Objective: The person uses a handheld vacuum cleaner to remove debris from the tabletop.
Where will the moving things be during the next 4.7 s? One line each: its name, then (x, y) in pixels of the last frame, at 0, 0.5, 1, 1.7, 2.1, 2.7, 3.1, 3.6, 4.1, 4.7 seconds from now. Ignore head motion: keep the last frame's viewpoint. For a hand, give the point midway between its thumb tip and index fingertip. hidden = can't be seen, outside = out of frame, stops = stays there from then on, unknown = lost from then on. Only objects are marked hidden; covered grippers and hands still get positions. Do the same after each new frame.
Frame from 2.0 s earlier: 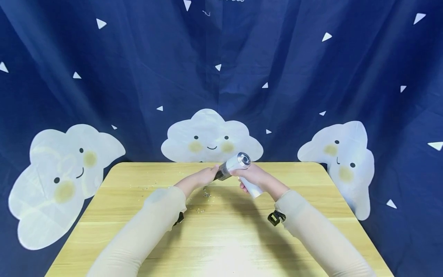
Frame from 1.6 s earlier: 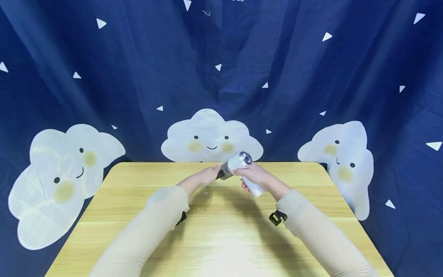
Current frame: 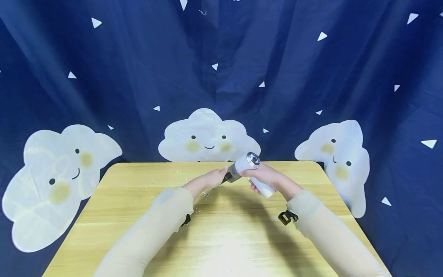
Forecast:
white handheld vacuum cleaner: (244, 165) (243, 167) (241, 167) (240, 168) (240, 169) (243, 167) (245, 168) (247, 169) (252, 168) (257, 167)
left hand: (227, 170) (225, 173) (222, 173) (220, 176) (221, 177) (224, 176) (226, 177) (228, 178) (234, 176) (238, 176)
right hand: (241, 176) (240, 178) (237, 178) (237, 181) (238, 182) (240, 180) (242, 180) (246, 181) (250, 179) (256, 181)

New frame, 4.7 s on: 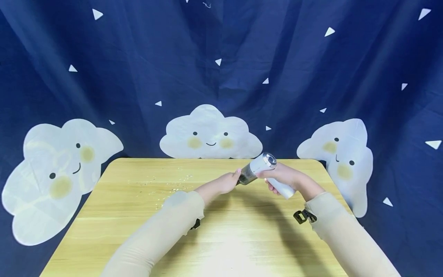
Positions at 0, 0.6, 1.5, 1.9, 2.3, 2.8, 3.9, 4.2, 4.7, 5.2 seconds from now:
white handheld vacuum cleaner: (260, 165) (253, 168) (255, 176) (255, 180) (253, 184) (252, 188) (246, 191) (243, 191) (240, 191) (238, 190)
left hand: (240, 174) (233, 177) (235, 184) (233, 187) (232, 188) (228, 189) (220, 190) (218, 190) stops
right hand: (259, 179) (251, 181) (255, 192) (254, 196) (250, 198) (251, 203) (244, 206) (241, 206) (237, 205) (234, 204)

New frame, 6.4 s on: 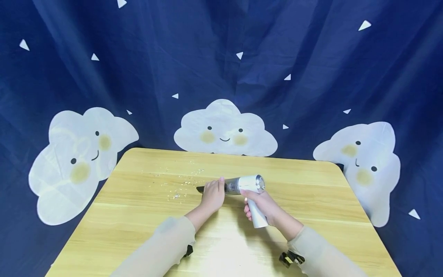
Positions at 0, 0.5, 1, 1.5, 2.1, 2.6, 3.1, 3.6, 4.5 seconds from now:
white handheld vacuum cleaner: (246, 185) (246, 184) (249, 183) (251, 183) (247, 181) (245, 180) (243, 180) (241, 177) (236, 176)
left hand: (223, 183) (224, 182) (226, 177) (228, 175) (225, 172) (223, 169) (222, 166) (221, 164) (218, 161)
right hand: (242, 199) (242, 198) (244, 197) (245, 195) (241, 192) (237, 191) (235, 189) (233, 187) (228, 184)

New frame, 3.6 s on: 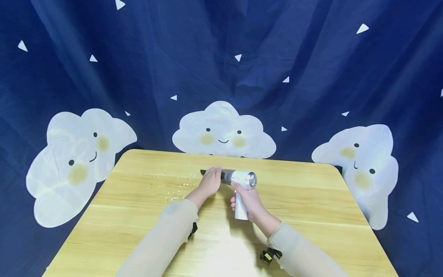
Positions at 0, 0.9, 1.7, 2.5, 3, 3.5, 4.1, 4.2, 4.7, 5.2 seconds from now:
white handheld vacuum cleaner: (239, 179) (234, 178) (226, 174) (223, 170) (224, 170) (231, 169) (238, 170) (239, 171) (243, 175) (242, 177)
left hand: (219, 166) (216, 163) (208, 159) (204, 158) (203, 162) (209, 167) (214, 170) (215, 170) (218, 174) (216, 175)
right hand: (231, 189) (226, 186) (218, 181) (215, 176) (216, 178) (225, 180) (234, 184) (235, 184) (239, 188) (237, 190)

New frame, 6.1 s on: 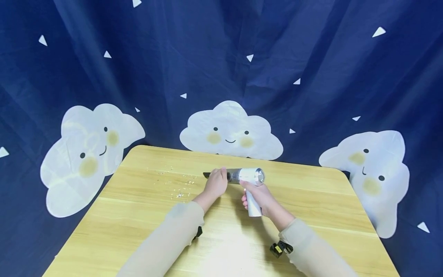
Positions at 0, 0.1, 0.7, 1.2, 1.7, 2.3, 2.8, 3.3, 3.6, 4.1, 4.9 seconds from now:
white handheld vacuum cleaner: (246, 177) (246, 177) (243, 175) (240, 176) (239, 178) (244, 179) (248, 183) (246, 184) (243, 186) (241, 187) (238, 190)
left hand: (225, 170) (224, 169) (221, 167) (217, 169) (216, 174) (219, 178) (222, 179) (220, 184) (218, 185) (215, 187) (212, 189)
right hand: (241, 188) (240, 187) (237, 186) (234, 187) (235, 190) (240, 193) (244, 196) (242, 199) (239, 200) (238, 203) (235, 205)

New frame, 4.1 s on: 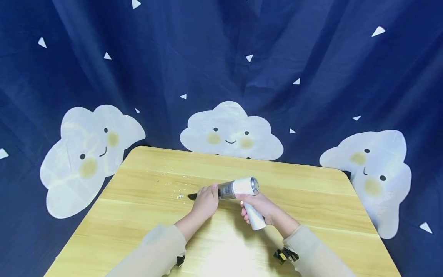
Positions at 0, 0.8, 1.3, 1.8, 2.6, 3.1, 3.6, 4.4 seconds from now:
white handheld vacuum cleaner: (241, 188) (238, 190) (236, 190) (233, 189) (227, 188) (223, 188) (226, 188) (235, 186)
left hand: (215, 187) (212, 190) (210, 187) (208, 186) (201, 184) (197, 184) (200, 186) (210, 183)
right hand: (238, 203) (235, 206) (232, 204) (229, 203) (222, 203) (217, 203) (221, 204) (230, 201)

